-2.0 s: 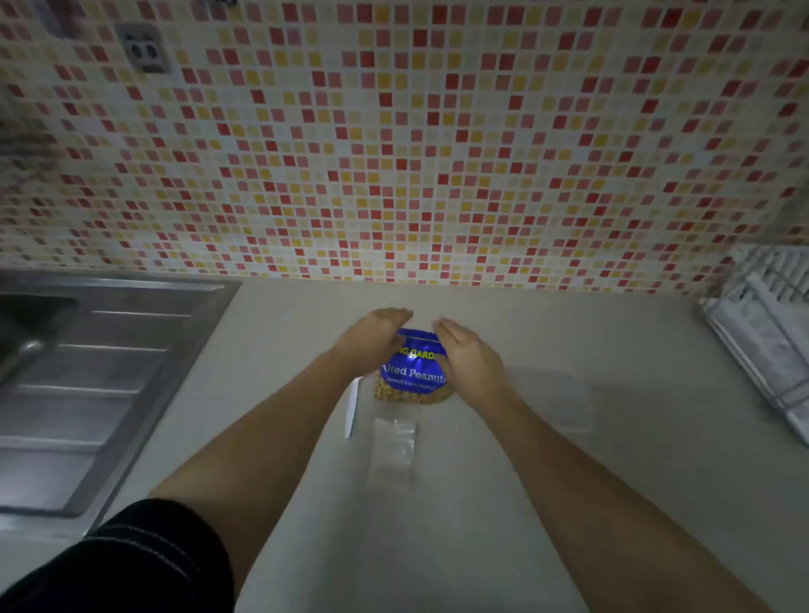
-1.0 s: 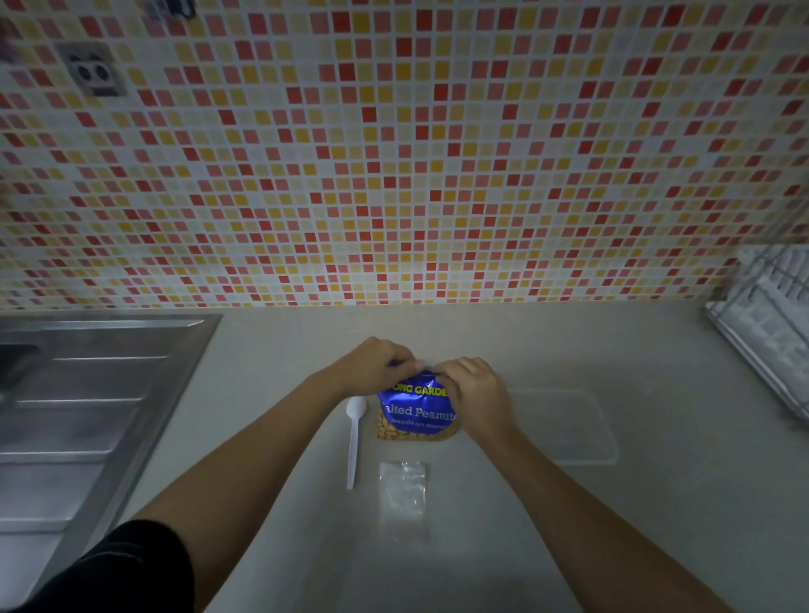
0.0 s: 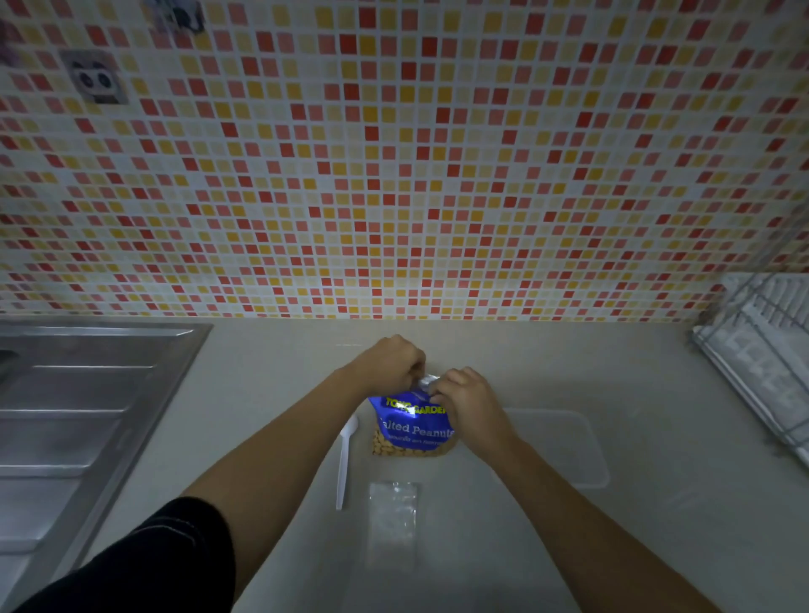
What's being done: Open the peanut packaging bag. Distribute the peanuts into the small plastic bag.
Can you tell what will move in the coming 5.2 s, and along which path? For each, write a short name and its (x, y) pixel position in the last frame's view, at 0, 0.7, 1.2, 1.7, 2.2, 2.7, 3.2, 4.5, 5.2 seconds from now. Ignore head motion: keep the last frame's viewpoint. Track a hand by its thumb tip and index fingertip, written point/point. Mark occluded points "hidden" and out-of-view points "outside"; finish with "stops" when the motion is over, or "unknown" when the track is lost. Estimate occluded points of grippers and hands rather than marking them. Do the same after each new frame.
blue salted peanut bag: (413, 420) (415, 414) (417, 419) (415, 421) (414, 422) (417, 426) (419, 431) (418, 439) (418, 439)
white plastic spoon: (344, 458) (344, 458) (344, 458) (344, 458) (332, 436) (394, 358) (400, 383) (399, 373) (399, 373)
small clear plastic bag: (393, 522) (393, 522) (393, 522) (393, 522) (393, 522) (393, 522) (393, 522) (430, 490) (421, 480)
left hand: (416, 369)/(414, 372) (400, 383)/(393, 376) (399, 389)/(396, 366) (342, 441)/(332, 439) (336, 445)/(323, 440) (383, 335)/(373, 326) (400, 345)/(394, 326) (411, 470)/(404, 472) (377, 475)/(389, 461)
right hand: (431, 393)/(431, 397) (442, 391)/(439, 377) (440, 397)/(440, 364) (441, 393)/(443, 365) (439, 396)/(444, 364) (441, 396)/(439, 367) (444, 384)/(442, 362) (415, 505)/(425, 482) (435, 501)/(447, 451)

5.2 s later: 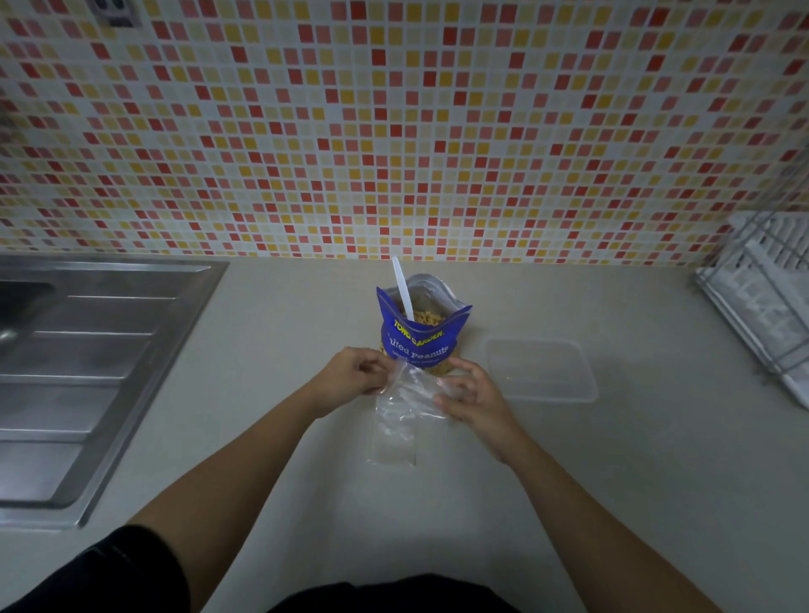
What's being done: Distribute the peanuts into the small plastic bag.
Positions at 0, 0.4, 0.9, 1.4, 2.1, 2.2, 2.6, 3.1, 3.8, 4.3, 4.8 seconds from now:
white plastic spoon: (403, 289) (403, 289) (403, 289) (405, 298) (401, 304) (406, 305) (394, 293) (397, 246) (410, 296) (406, 300) (383, 289)
small clear plastic bag: (422, 386) (431, 387) (431, 388) (459, 334) (462, 316) (464, 316) (470, 302) (451, 290) (467, 296) (469, 297) (460, 300)
left hand: (382, 382)/(394, 372) (392, 382)/(403, 378) (408, 384)/(416, 381) (406, 257)/(386, 262) (394, 282)/(390, 294) (391, 282)/(390, 291) (365, 267)/(365, 273) (375, 210)/(380, 219) (404, 271)/(402, 279) (388, 273)/(392, 286) (347, 266)/(353, 273)
right hand: (434, 404)/(446, 364) (427, 402)/(441, 362) (412, 407)/(423, 370) (431, 339)/(451, 309) (436, 323)/(451, 301) (438, 321)/(453, 300) (443, 312)/(464, 278) (423, 300)/(446, 271) (441, 292)/(466, 278) (445, 297)/(466, 281) (439, 311)/(460, 280)

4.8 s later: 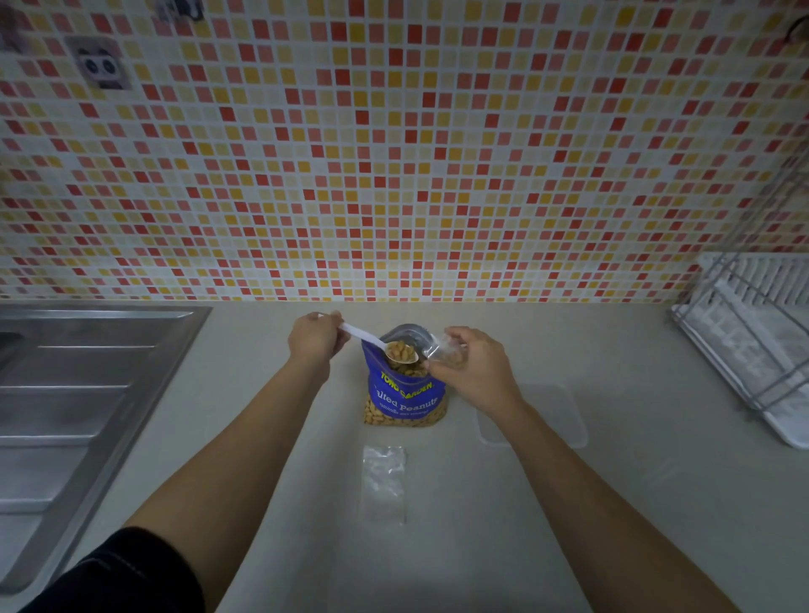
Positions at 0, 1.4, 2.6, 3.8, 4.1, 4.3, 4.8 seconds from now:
small clear plastic bag: (446, 351) (473, 381) (614, 515) (587, 515) (587, 515) (587, 515) hidden
small clear plastic bag: hidden hidden (402, 486) (392, 498) (410, 421) (428, 407) (440, 364)
left hand: (333, 315)/(339, 322) (376, 323)/(362, 305) (590, 521)/(574, 491) (392, 465)/(387, 456) (393, 403)/(386, 412) (391, 389)/(397, 396) (403, 348)/(410, 349)
right hand: (426, 361)/(446, 328) (451, 345)/(482, 353) (597, 493)/(590, 485) (420, 506)/(435, 466) (422, 449)/(434, 432) (445, 412)/(455, 394) (478, 365)/(488, 338)

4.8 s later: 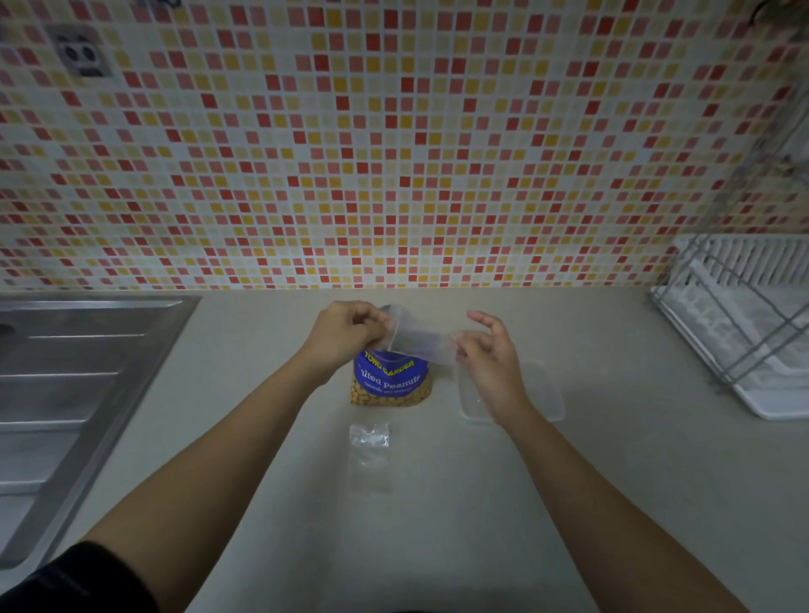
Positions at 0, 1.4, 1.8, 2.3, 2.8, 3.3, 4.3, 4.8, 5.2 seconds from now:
white plastic spoon: hidden (370, 325) (374, 333) (356, 318) (374, 256) (379, 328) (348, 309) (384, 271) (368, 306)
small clear plastic bag: (418, 339) (430, 332) (432, 332) (427, 324) (412, 302) (430, 327) (421, 325) (402, 305) (433, 337)
left hand: (383, 325)/(390, 326) (369, 296)/(362, 308) (355, 307)/(360, 319) (320, 292)/(326, 297) (353, 216)/(357, 235) (365, 297)/(361, 313) (311, 282)/(314, 285) (383, 240)/(382, 257) (350, 273)/(352, 284)
right hand: (457, 341)/(466, 314) (410, 337)/(426, 319) (411, 339)/(424, 322) (408, 340)/(424, 307) (390, 306)/(408, 289) (411, 330)/(427, 316) (402, 337)/(426, 305) (379, 311)/(401, 293) (415, 317)/(437, 321)

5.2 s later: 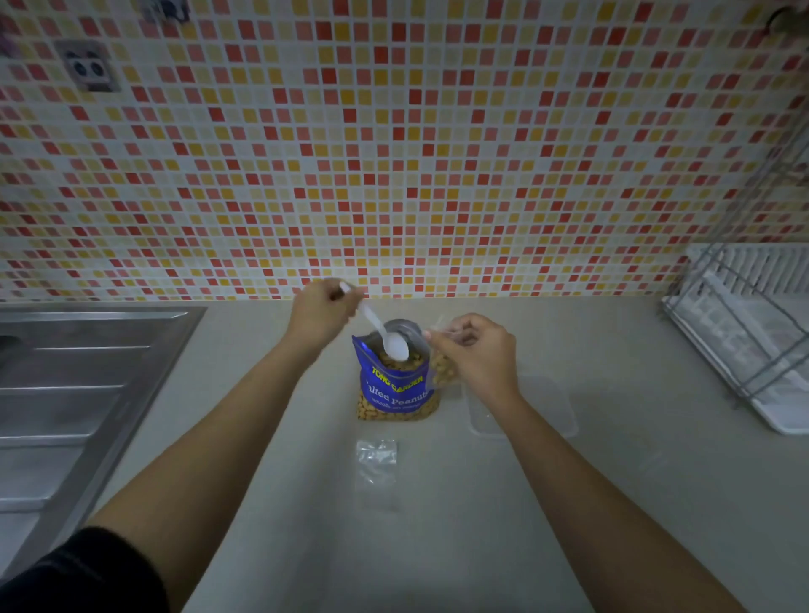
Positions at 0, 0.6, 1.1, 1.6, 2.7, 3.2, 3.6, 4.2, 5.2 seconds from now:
white plastic spoon: (375, 321) (377, 344) stops
small clear plastic bag: (444, 356) (498, 392) (543, 483) (532, 502) stops
small clear plastic bag: hidden hidden (385, 476) (385, 476) (386, 448) (427, 366) (434, 342) (434, 329) (445, 348)
left hand: (358, 288)/(360, 299) (492, 416)/(491, 398) (534, 499)/(526, 469) (484, 486)/(478, 467) (365, 417)/(371, 422) (403, 349)/(412, 345) (402, 324)/(409, 330) (385, 298)/(376, 284) (365, 321)/(367, 338)
right hand: (424, 333)/(447, 337) (479, 366)/(501, 375) (549, 454)/(549, 452) (527, 470)/(527, 461) (386, 446)/(398, 434) (426, 368)/(433, 317) (435, 354)/(445, 297) (409, 341)/(424, 305) (423, 354)/(441, 335)

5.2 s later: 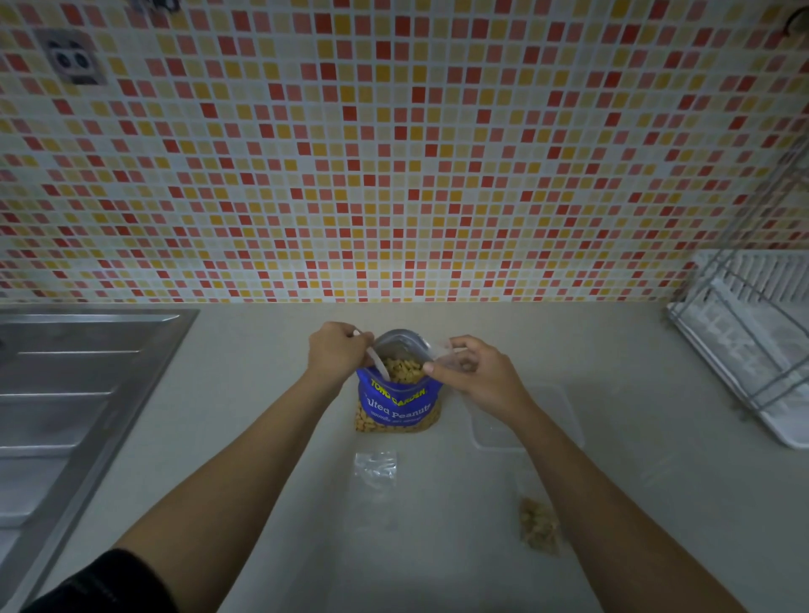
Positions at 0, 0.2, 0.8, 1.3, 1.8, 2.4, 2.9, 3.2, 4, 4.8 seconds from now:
white plastic spoon: (377, 360) (382, 362) (354, 323) (378, 282) (399, 350) (401, 359) (386, 351) (363, 347) (365, 274) (379, 363)
small clear plastic bag: (449, 360) (449, 360) (434, 351) (415, 337) (447, 361) (447, 364) (447, 361) (446, 356) (436, 348) (486, 420)
left hand: (364, 330)/(366, 348) (363, 330)/(370, 345) (315, 292)/(320, 297) (355, 234)/(358, 255) (396, 323)/(393, 335) (399, 329)/(391, 341) (356, 320)/(364, 336) (323, 317)/(335, 329) (340, 227)/(350, 249) (485, 445)/(471, 417)
right hand: (426, 367)/(444, 345) (425, 368)/(442, 346) (413, 368)/(429, 333) (393, 340)/(415, 316) (420, 353)/(440, 337) (425, 360)/(439, 341) (427, 364)/(442, 345) (424, 364)/(441, 340) (414, 351)/(437, 330) (467, 401)/(494, 409)

